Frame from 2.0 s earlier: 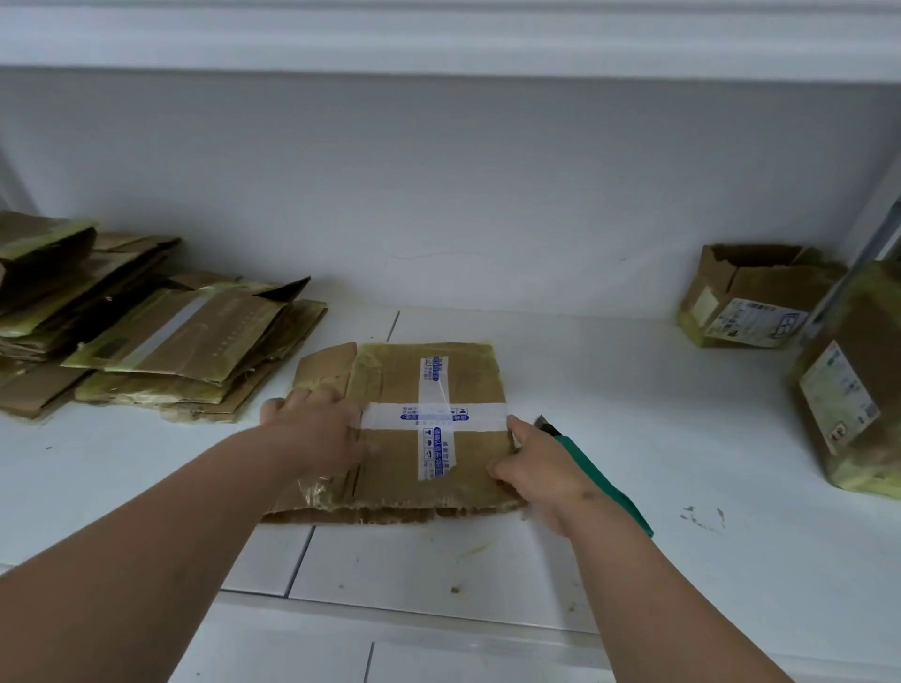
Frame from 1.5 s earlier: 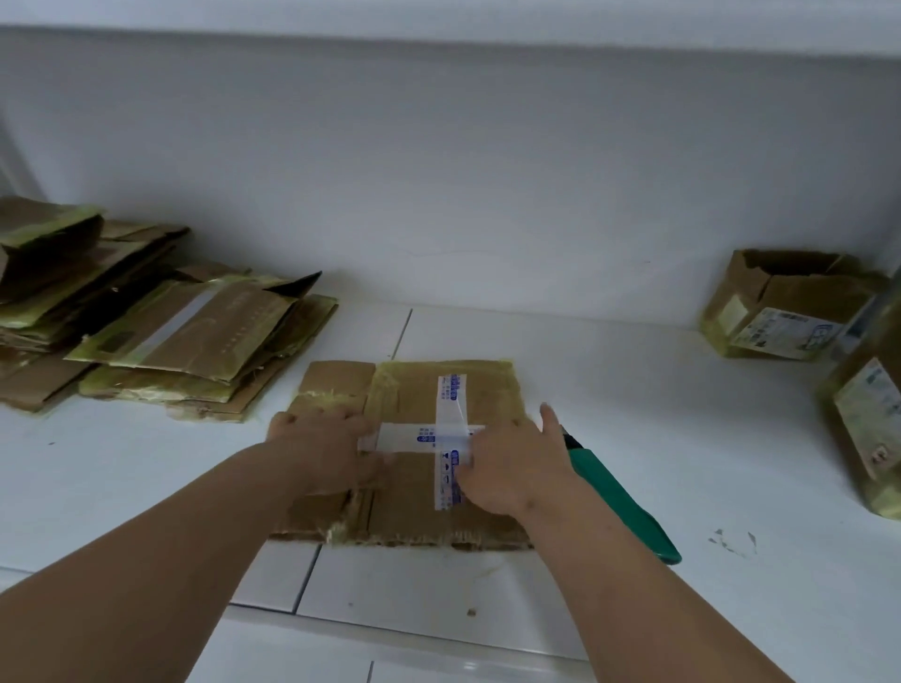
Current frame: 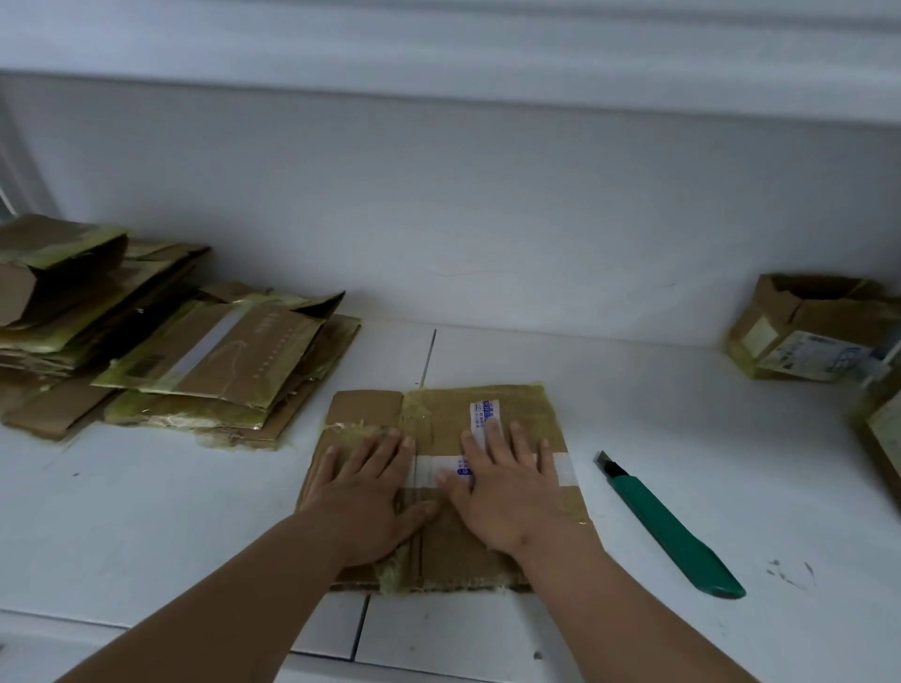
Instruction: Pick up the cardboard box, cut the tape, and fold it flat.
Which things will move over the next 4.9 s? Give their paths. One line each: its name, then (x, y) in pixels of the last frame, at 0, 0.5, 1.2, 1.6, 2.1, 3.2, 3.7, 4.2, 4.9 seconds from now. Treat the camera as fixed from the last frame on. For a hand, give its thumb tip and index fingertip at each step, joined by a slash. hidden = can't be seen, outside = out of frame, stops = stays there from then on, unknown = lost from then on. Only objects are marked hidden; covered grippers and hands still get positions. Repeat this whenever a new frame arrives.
flattened cardboard box with white and blue tape cross: (443, 486) (442, 480) (427, 486) (417, 487) (433, 494) (392, 418) (320, 392) (298, 323) (278, 367)
left hand: (437, 500)/(412, 431) (443, 542)/(415, 456) (469, 562)/(409, 463) (465, 564)/(402, 470) (467, 599)/(410, 482) (295, 541)/(269, 480) (157, 432)/(144, 372) (121, 367)/(127, 292) (168, 399)/(179, 363)
right hand: (442, 466)/(466, 422) (449, 495)/(458, 447) (482, 529)/(484, 462) (530, 501)/(521, 457) (565, 502)/(561, 489) (435, 529)/(446, 508) (381, 438)/(380, 412) (277, 357)/(304, 345) (214, 419)/(247, 375)

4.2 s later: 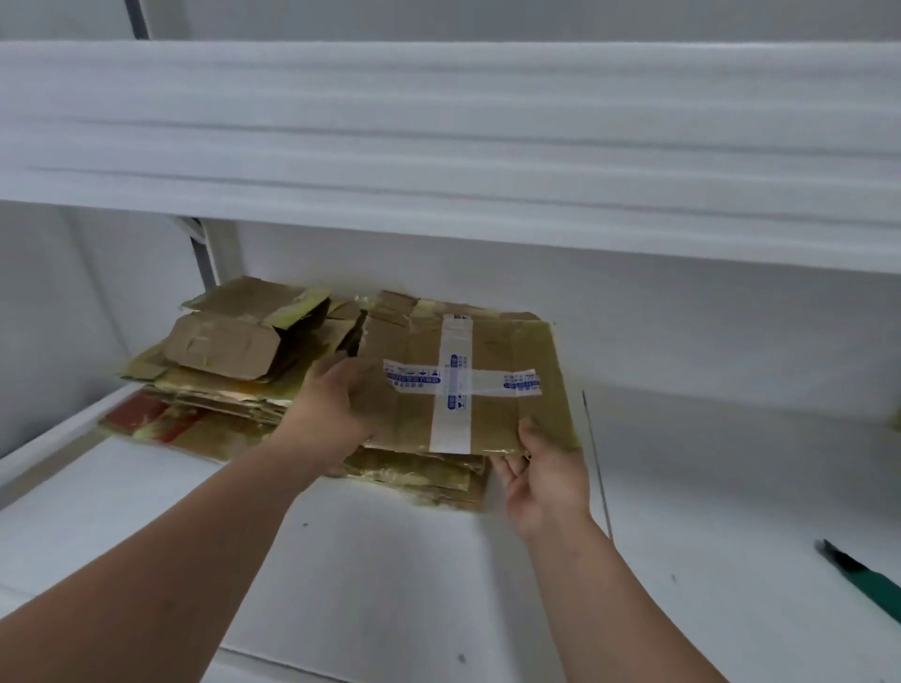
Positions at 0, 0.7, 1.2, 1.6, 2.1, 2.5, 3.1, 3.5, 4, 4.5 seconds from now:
flattened cardboard box with white and blue tape cross: (458, 380) (423, 420) (381, 381) stops
green utility knife: (880, 589) (880, 589) (880, 589) (880, 589) outside outside stops
yellow-taped cardboard box with red-stamped shipping label: outside outside outside outside outside outside outside outside outside (761, 532)
left hand: (379, 427)/(380, 356) (384, 455)/(377, 418) (429, 435)/(463, 407) (638, 483)/(651, 472) (798, 528)/(837, 525) (873, 515)/outside outside outside outside (753, 502)/(717, 521)
right hand: (511, 423)/(523, 411) (427, 478)/(445, 434) (511, 486)/(507, 453) (798, 578)/(779, 533) outside outside outside outside outside outside

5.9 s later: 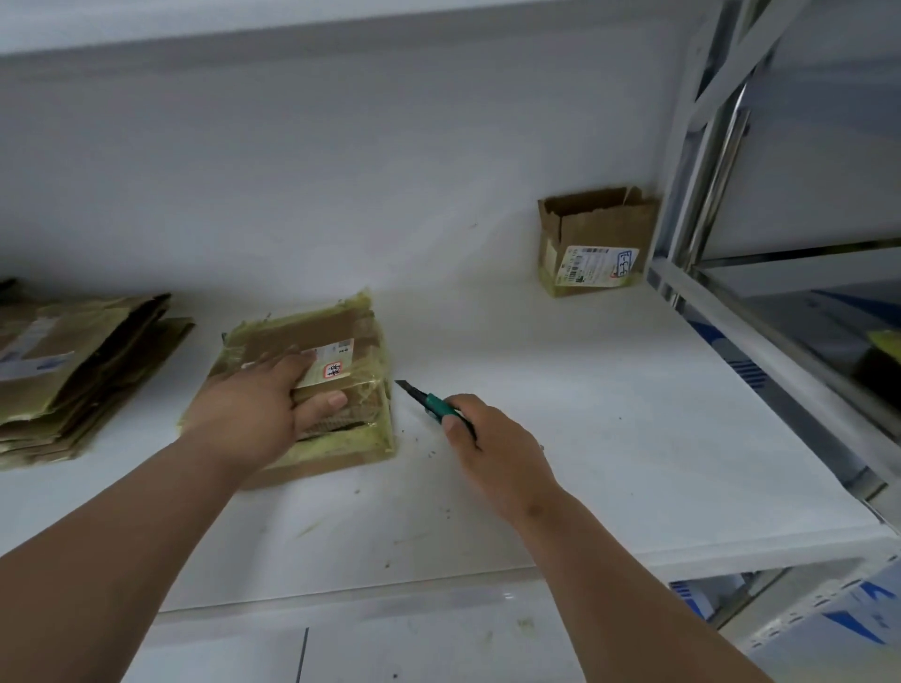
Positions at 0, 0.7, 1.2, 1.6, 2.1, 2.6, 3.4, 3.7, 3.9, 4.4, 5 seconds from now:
green utility knife: (448, 414) (423, 392) (421, 381) (419, 394) (433, 387) (421, 371) (417, 381) (422, 420) (422, 424) (431, 401) (437, 451)
yellow-taped cardboard box with red-stamped shipping label: (298, 394) (292, 383) (292, 376) (294, 372) (293, 375) (292, 374) (293, 374) (295, 371) (295, 373) (311, 374) (316, 375)
left hand: (343, 391)/(318, 347) (326, 352)/(325, 328) (335, 333)/(332, 324) (326, 319)/(337, 325) (330, 317)/(333, 325) (328, 320)/(338, 326) (335, 316)/(337, 329) (331, 312)/(333, 333) (336, 314)/(334, 332) (370, 325)/(343, 331) (342, 383)/(333, 340)
right hand: (454, 413)/(443, 406) (436, 394)/(427, 394) (407, 380)/(410, 385) (410, 395)/(413, 386) (422, 388)/(428, 390) (412, 373)/(418, 381) (408, 382)/(416, 385) (416, 423)/(429, 433) (416, 429)/(434, 438) (436, 414)/(436, 414) (440, 425)/(438, 381)

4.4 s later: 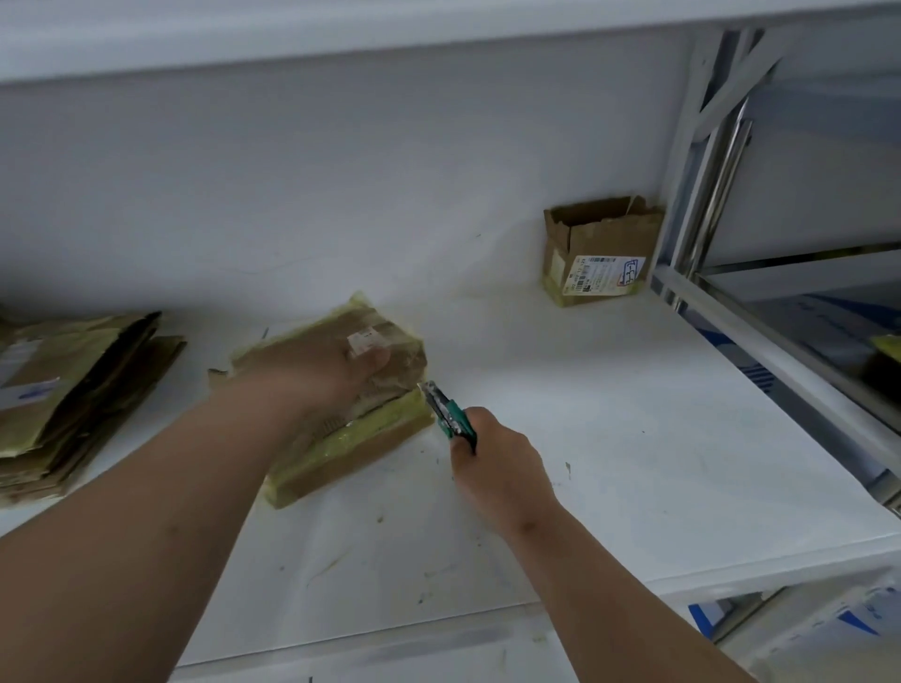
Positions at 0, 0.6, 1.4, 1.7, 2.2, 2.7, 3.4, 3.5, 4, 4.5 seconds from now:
green utility knife: (455, 421) (464, 474) (407, 474) (363, 515) (374, 525) (386, 556) (412, 577) (443, 553) (410, 460) (385, 442)
yellow-taped cardboard box with red-stamped shipping label: (328, 397) (334, 398) (333, 398) (329, 401) (322, 402) (328, 407) (281, 433) (280, 435) (266, 436) (257, 437)
left hand: (391, 344)/(356, 349) (363, 407)/(347, 360) (360, 407)/(350, 358) (356, 401)/(336, 356) (290, 464)/(312, 387) (315, 460)/(324, 387) (352, 409)/(337, 388) (346, 429)/(325, 380) (291, 429)/(292, 379) (277, 436)/(285, 383)
right hand: (461, 435)/(460, 435) (467, 447)/(460, 400) (409, 442)/(397, 436) (351, 483)/(339, 467) (360, 490)/(349, 449) (365, 525)/(353, 476) (390, 545)/(377, 488) (427, 519)/(415, 467) (414, 477)/(406, 420) (388, 455)/(380, 400)

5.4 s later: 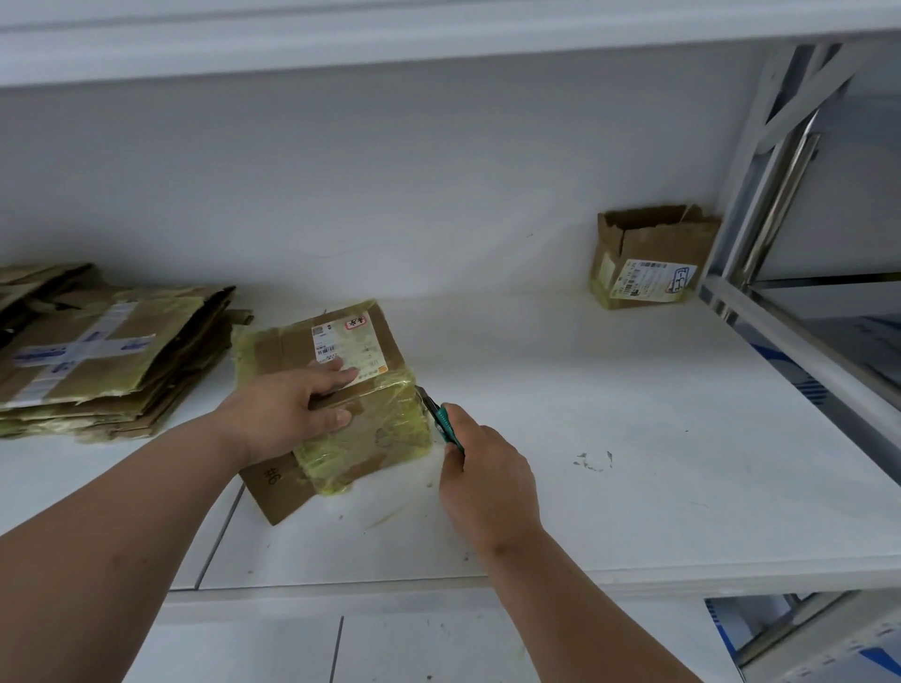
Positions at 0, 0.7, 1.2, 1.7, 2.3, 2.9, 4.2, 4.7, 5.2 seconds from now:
green utility knife: (445, 425) (443, 428) (451, 449) (457, 464) (460, 423) (405, 463) (461, 472) (434, 435) (438, 482)
yellow-taped cardboard box with red-stamped shipping label: (332, 401) (335, 400) (333, 400) (326, 397) (308, 394) (294, 395) (304, 400) (299, 403) (261, 425)
left hand: (352, 413)/(360, 365) (369, 404)/(358, 347) (370, 405)/(359, 348) (355, 407)/(347, 349) (334, 399)/(321, 354) (329, 406)/(321, 354) (340, 425)/(359, 382) (315, 469)/(337, 390) (237, 486)/(266, 406)
right hand: (454, 442)/(442, 396) (462, 450)/(443, 420) (475, 475)/(458, 460) (489, 493)/(472, 492) (479, 446)/(464, 408) (409, 438)/(385, 398) (453, 458)/(433, 413) (440, 447)/(427, 408) (357, 418)/(381, 354)

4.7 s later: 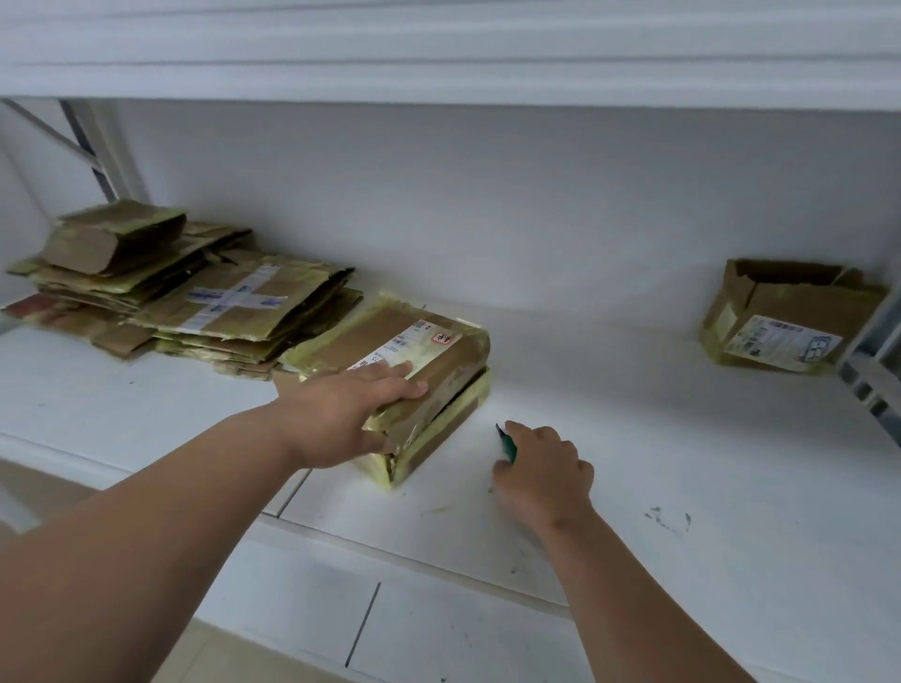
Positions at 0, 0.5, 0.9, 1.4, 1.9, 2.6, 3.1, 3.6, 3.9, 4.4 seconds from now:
green utility knife: (507, 445) (502, 490) stops
yellow-taped cardboard box with red-stamped shipping label: (394, 383) (361, 393) (292, 394) (262, 345) (236, 385) (267, 371) (264, 374) (268, 373) (272, 378) (270, 387)
left hand: (395, 445)/(428, 379) (331, 440)/(369, 379) (252, 416)/(267, 385) (206, 382)/(227, 326) (195, 429)/(198, 347) (244, 383)/(223, 329) (243, 369)/(222, 349) (245, 402)/(228, 364) (220, 415)/(238, 376) (245, 442)/(229, 381)
right hand: (509, 458)/(504, 418) (439, 410)/(473, 357) (360, 405)/(371, 393) (340, 363)/(343, 351) (312, 398)/(308, 355) (326, 350)/(343, 345) (314, 387)/(334, 355) (329, 386)/(351, 343) (333, 399)/(355, 361) (338, 445)/(351, 382)

